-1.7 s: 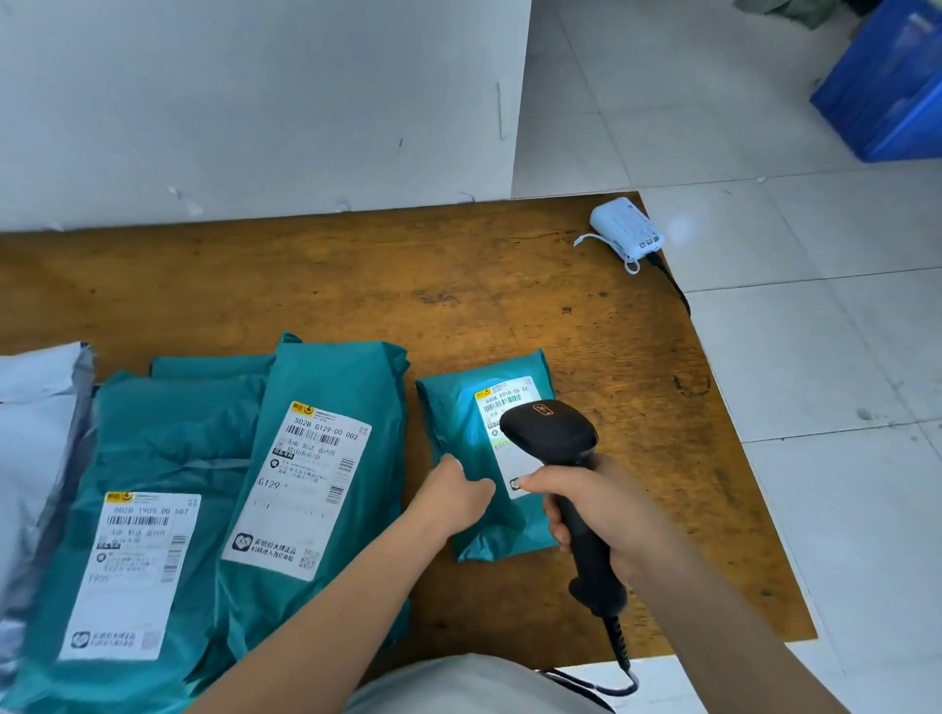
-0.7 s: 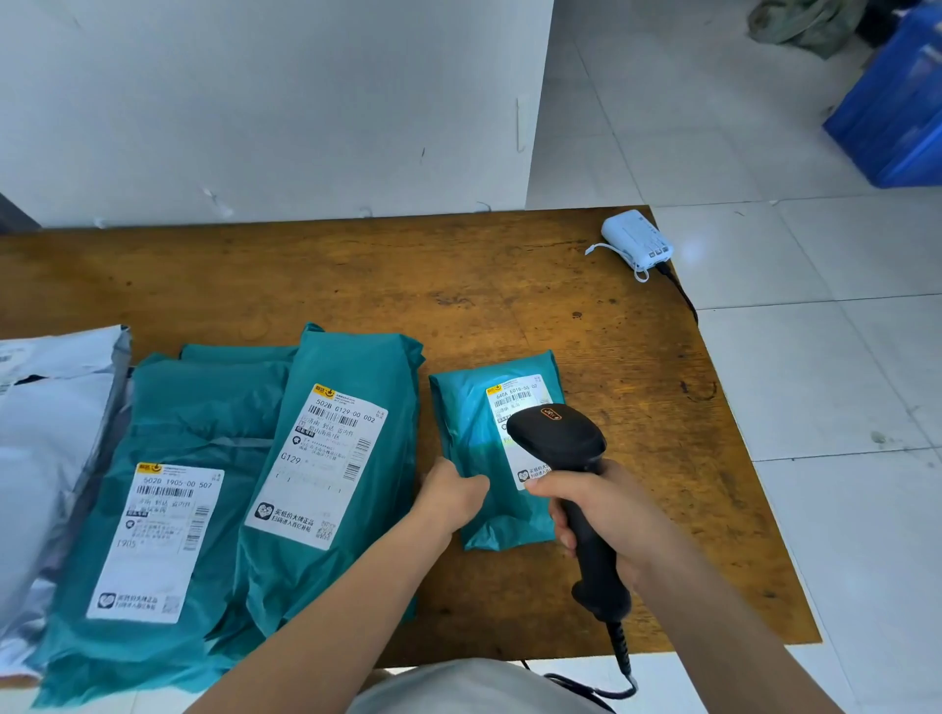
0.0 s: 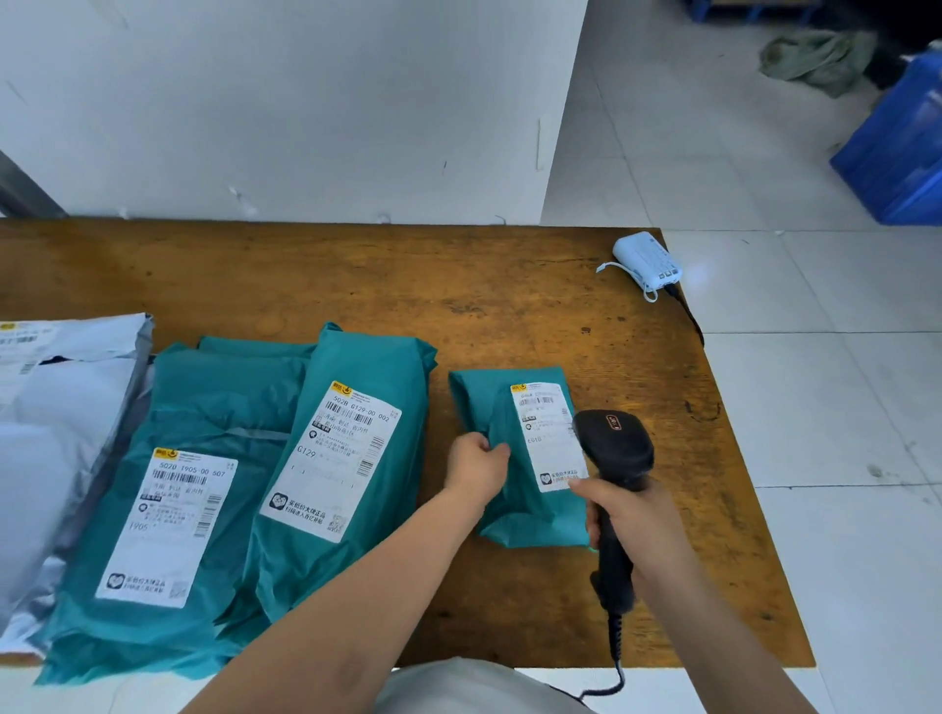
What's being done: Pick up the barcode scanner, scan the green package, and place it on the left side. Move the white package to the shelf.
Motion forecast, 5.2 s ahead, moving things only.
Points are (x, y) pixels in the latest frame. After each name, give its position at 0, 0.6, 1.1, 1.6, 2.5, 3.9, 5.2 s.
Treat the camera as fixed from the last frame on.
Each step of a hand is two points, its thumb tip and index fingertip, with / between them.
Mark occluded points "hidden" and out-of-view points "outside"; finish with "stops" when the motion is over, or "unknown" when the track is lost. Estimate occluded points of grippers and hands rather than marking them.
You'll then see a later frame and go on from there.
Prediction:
black barcode scanner: (615, 501) (567, 493) (516, 509) (499, 519) stops
green package with white label: (523, 456) (337, 443) (348, 445) (338, 452) (366, 414) stops
left hand: (502, 444)/(494, 454) (288, 430)/(242, 437) (286, 424)/(285, 404) (304, 422)/(304, 415) outside outside outside
right hand: (568, 484)/(573, 495) (536, 473)/(548, 488) (502, 491)/(555, 458) (380, 418)/(330, 440) (73, 406)/(114, 371) outside outside

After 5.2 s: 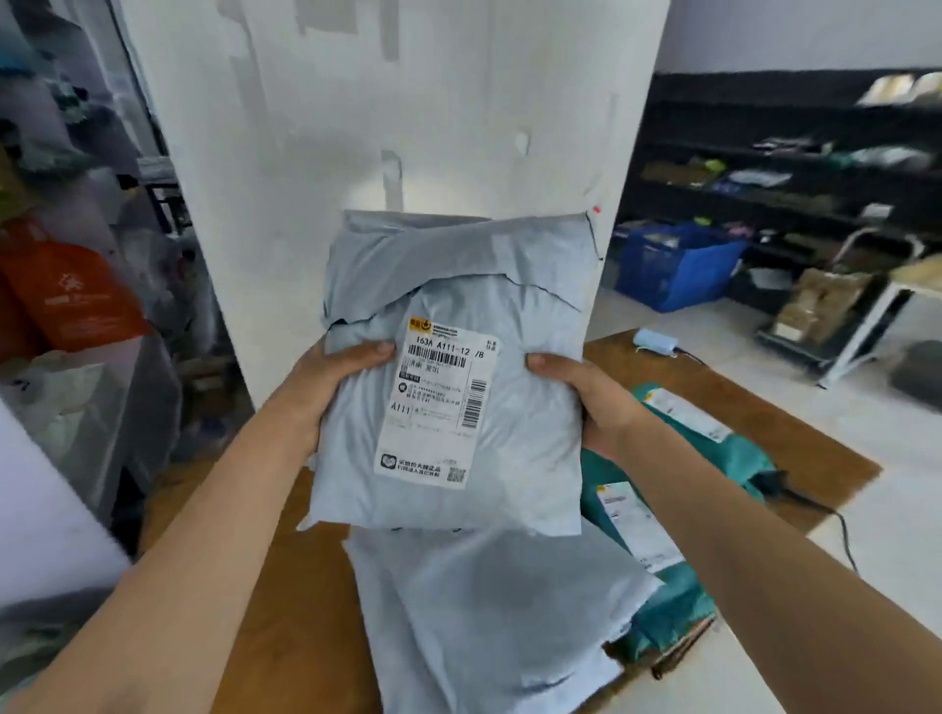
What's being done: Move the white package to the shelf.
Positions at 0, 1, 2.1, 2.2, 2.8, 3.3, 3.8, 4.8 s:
stack of white packages, label in the middle: (453, 375) outside outside outside (827, 169) (720, 157) (614, 163) (524, 186)
left hand: (402, 363)/(404, 340) outside outside outside (830, 162)/(800, 155) (727, 149)/(703, 148) (621, 144)/(610, 147) (532, 164)/(519, 179)
right hand: (521, 378)/(510, 364) outside outside outside (856, 159)/(811, 163) (730, 148)/(691, 152) (604, 141)/(586, 152) (498, 164)/(495, 173)

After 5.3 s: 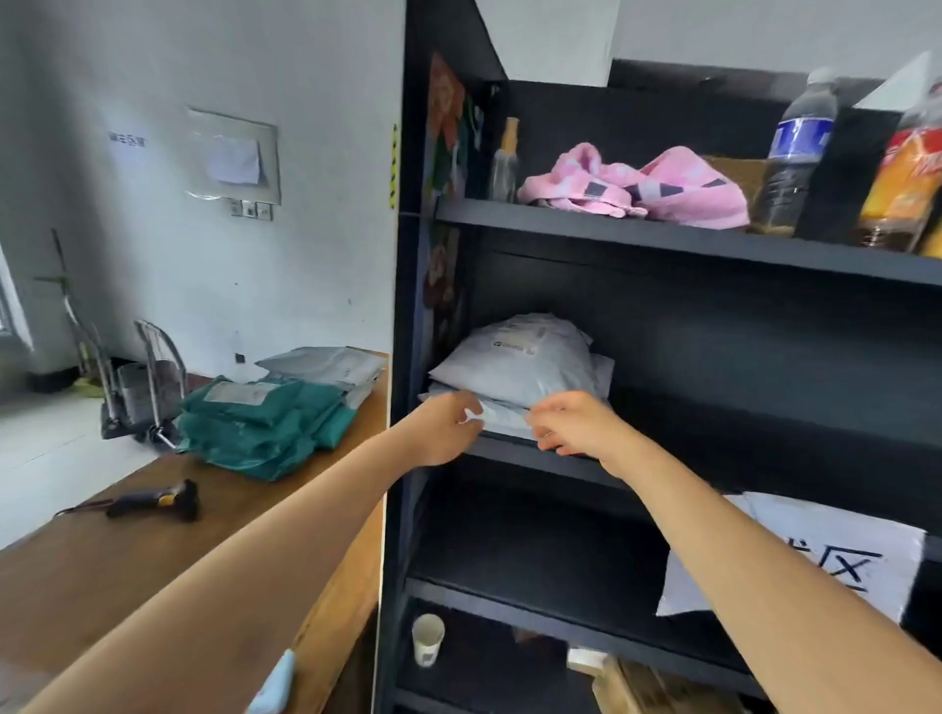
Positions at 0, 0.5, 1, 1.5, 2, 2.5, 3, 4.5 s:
left hand: (480, 421)/(479, 418) outside outside outside outside (65, 276)/(82, 271) (235, 305)/(247, 306) (330, 351)/(339, 363)
right hand: (527, 418)/(527, 426) (65, 500)/(112, 457) outside outside outside (105, 290)/(128, 290) (254, 323)/(269, 330) (313, 363)/(314, 378)

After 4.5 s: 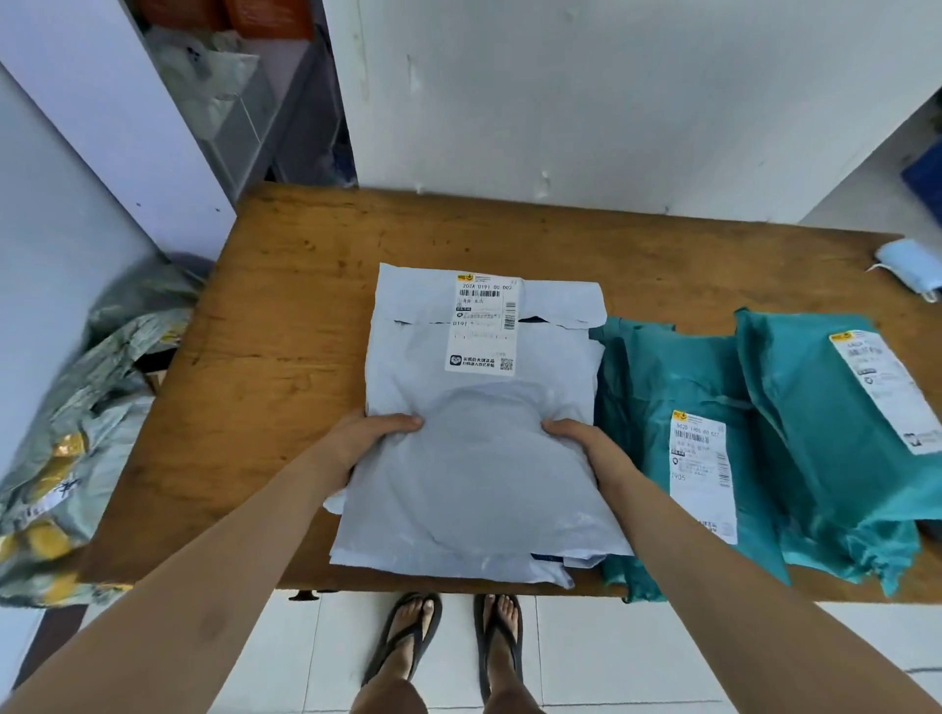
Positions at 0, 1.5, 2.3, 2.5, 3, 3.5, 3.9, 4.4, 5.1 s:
stack of white packages, label at the top: (478, 427) hidden hidden outside outside outside outside outside outside

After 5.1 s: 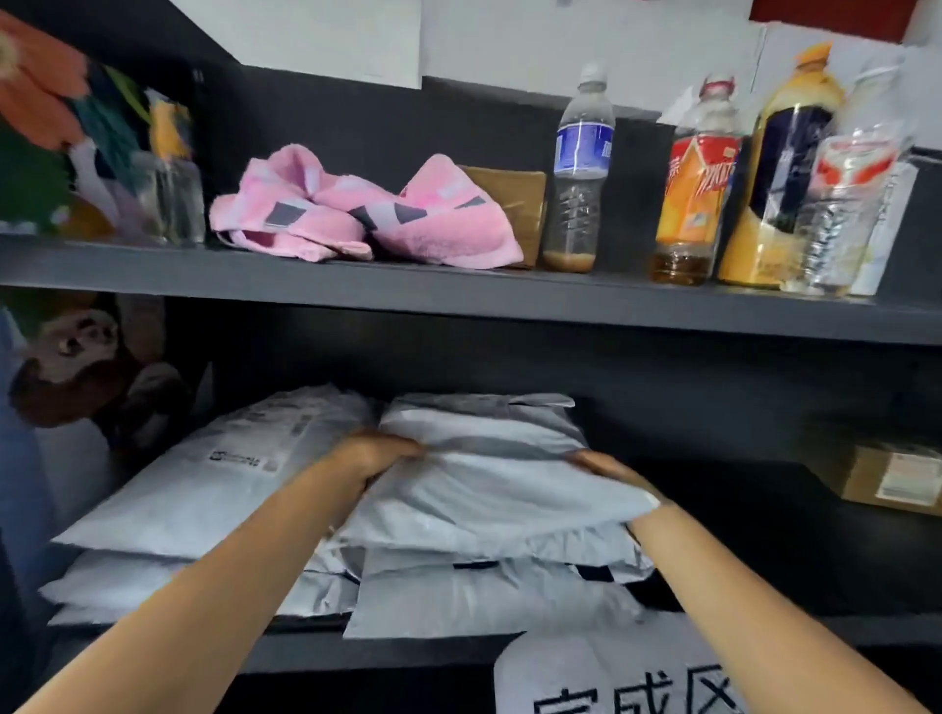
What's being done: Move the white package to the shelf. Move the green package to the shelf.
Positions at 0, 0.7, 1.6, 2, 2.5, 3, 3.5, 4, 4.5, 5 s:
left hand: (434, 444)/(411, 438) (286, 587)/(268, 553) unknown
right hand: (558, 429)/(563, 455) (688, 576)/(684, 599) unknown

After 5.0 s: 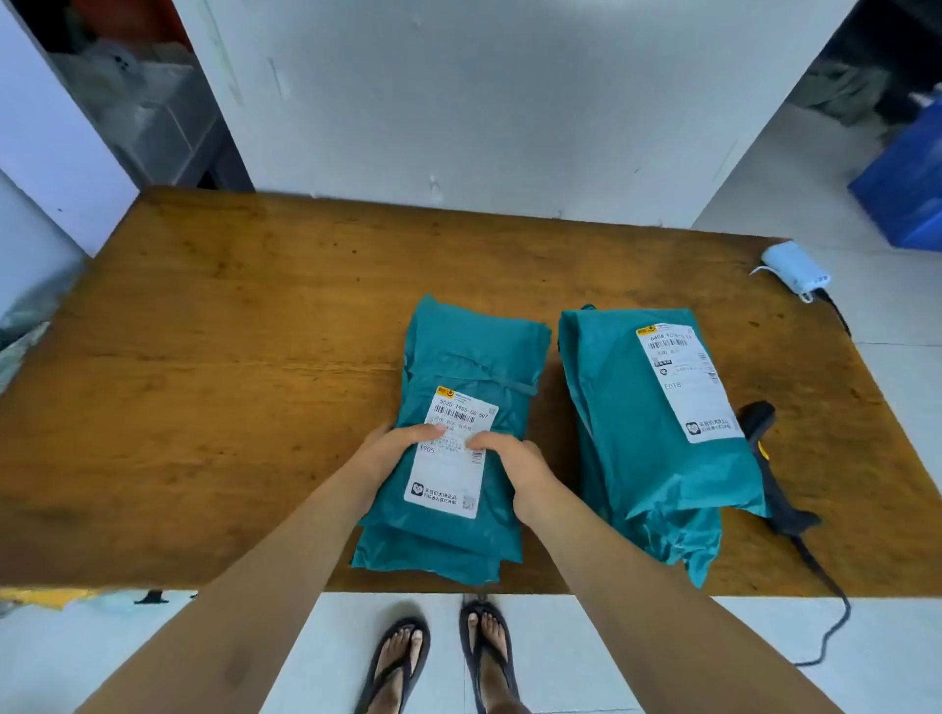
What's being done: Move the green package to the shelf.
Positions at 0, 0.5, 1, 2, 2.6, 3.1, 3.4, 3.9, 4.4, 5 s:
stack of green packages: (456, 437) (483, 228) outside outside outside outside outside outside outside outside
left hand: (452, 433)/(435, 429) (471, 259)/(439, 205) outside outside outside outside outside outside outside outside
right hand: (460, 445)/(478, 443) (484, 269)/(514, 240) outside outside outside outside outside outside outside outside

